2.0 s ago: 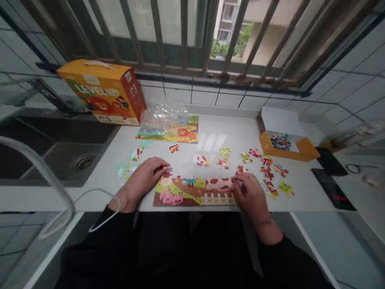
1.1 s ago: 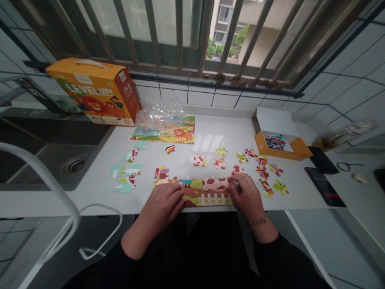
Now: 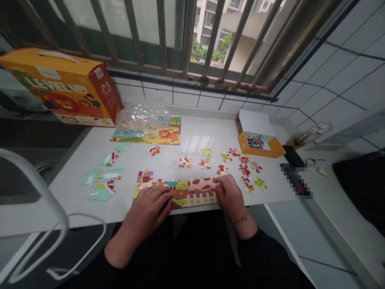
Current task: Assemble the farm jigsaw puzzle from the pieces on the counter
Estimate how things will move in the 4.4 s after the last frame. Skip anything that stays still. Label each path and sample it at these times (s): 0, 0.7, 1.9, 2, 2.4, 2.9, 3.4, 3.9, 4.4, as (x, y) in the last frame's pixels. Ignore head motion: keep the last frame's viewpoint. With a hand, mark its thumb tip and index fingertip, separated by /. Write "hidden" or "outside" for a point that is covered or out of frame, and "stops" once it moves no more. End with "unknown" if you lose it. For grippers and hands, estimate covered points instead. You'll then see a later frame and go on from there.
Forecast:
farmer face puzzle piece: (247, 184) (247, 184) (241, 183) (240, 184) (206, 178) (171, 176) stops
left hand: (169, 202)/(173, 197) (169, 202)/(173, 196) (169, 201)/(173, 197) (169, 201)/(173, 197) (169, 202)/(172, 198) (168, 202)/(172, 199) (169, 201)/(172, 193) (173, 203)/(174, 189) (168, 200)/(169, 189)
right hand: (221, 185)/(214, 183) (224, 186)/(218, 184) (246, 191)/(245, 180) (245, 192)/(243, 180) (212, 187)/(208, 183) (180, 181)/(173, 178) stops

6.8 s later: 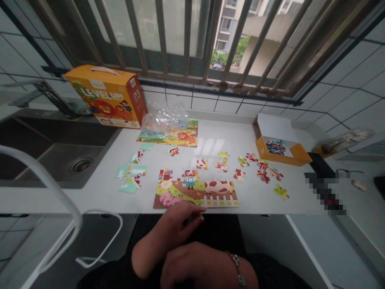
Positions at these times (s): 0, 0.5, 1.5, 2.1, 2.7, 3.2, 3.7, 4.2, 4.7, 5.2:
mint green puzzle piece with red edge: (129, 185) (131, 189) hidden (124, 190) (146, 184) (129, 188) stops
left hand: (199, 221)/(204, 214) (137, 187)/(131, 183) (159, 172)/(155, 168) (131, 188)/(118, 186) (139, 191)/(147, 181) (121, 197)/(131, 184) (172, 196)/(175, 183) (184, 207)/(186, 188) (193, 207)/(194, 190) (193, 208)/(195, 190)
right hand: outside (226, 192)/(220, 192) (232, 187)/(226, 186) (232, 187)/(227, 186) (231, 187)/(227, 187) (232, 187)/(226, 187) (232, 186)/(226, 185) (263, 178)/(261, 173) (259, 166)/(264, 163) (259, 167)/(264, 168)

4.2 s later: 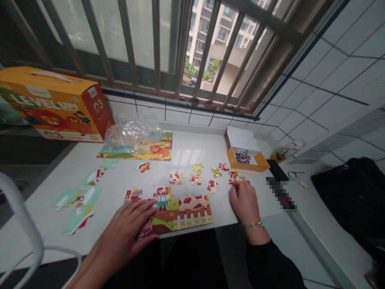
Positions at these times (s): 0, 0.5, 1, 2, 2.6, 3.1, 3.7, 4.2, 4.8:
red barn window puzzle piece: (224, 167) (224, 167) (224, 167) (221, 167) (218, 164) (175, 180) (185, 178) (212, 158) (206, 158)
left hand: (154, 234)/(157, 210) (165, 232)/(167, 211) (165, 232)/(167, 212) (166, 232)/(168, 217) (165, 232)/(162, 232) (165, 230)/(162, 232) (165, 231)/(162, 232) stops
right hand: (234, 188)/(232, 184) (231, 176)/(235, 172) (231, 177)/(236, 177) (220, 170)/(225, 167) (217, 162)/(219, 162) (177, 186)/(178, 181) (190, 179)/(190, 177) (214, 159)/(215, 158) (199, 170)/(200, 166)

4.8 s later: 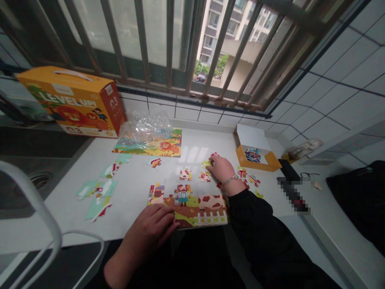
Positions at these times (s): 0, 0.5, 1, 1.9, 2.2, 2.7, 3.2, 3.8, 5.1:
red and orange striped puzzle piece: (244, 184) (244, 184) (244, 184) (244, 184) (244, 184) (241, 183) (238, 184) (189, 180) (163, 192)
right hand: (208, 167)/(209, 163) (210, 164)/(212, 160) (244, 186)/(242, 182) (269, 198)/(266, 195) (258, 195)/(254, 190) (243, 192)/(242, 188) (238, 189)/(240, 181) (192, 188)/(191, 182) (170, 192)/(176, 194)

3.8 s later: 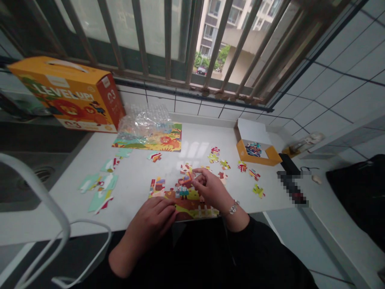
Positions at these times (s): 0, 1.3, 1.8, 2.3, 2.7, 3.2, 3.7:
red and orange striped puzzle piece: (189, 173) (164, 185) (164, 184) stops
left hand: (174, 211)/(176, 213) (175, 213)/(175, 216) (173, 207)/(175, 191) (178, 205)/(177, 186) (181, 200)/(180, 185) (183, 200)/(181, 185) (188, 206)/(189, 192)
right hand: (193, 181)/(191, 175) (171, 186)/(176, 187) (177, 190)/(174, 183) (190, 191)/(185, 186) (198, 202)/(201, 207) (210, 203)/(211, 209) (209, 198)/(213, 207)

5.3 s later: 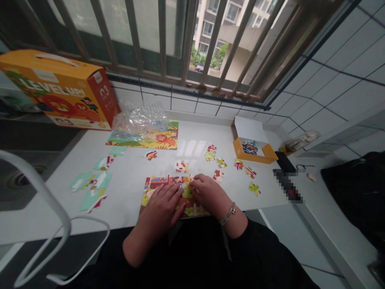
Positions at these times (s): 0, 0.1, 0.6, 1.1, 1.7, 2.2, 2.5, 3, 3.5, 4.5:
brown-spotted pink puzzle piece: (218, 175) (218, 175) (218, 175) (220, 174) (221, 174) (206, 178) (205, 179) (203, 180) stops
cow-patterned edge puzzle piece: (182, 166) (182, 166) (182, 166) (182, 166) (182, 166) (182, 166) (182, 166) (182, 166) (182, 166) (217, 179)
right hand: (194, 189)/(190, 189) (195, 189)/(191, 189) (191, 191)/(190, 193) (212, 180)/(208, 177) (220, 176)/(221, 175) (203, 179)/(205, 177) (205, 178)/(207, 178) (204, 180)/(208, 177) (191, 172)/(192, 166) (222, 184)/(216, 176)

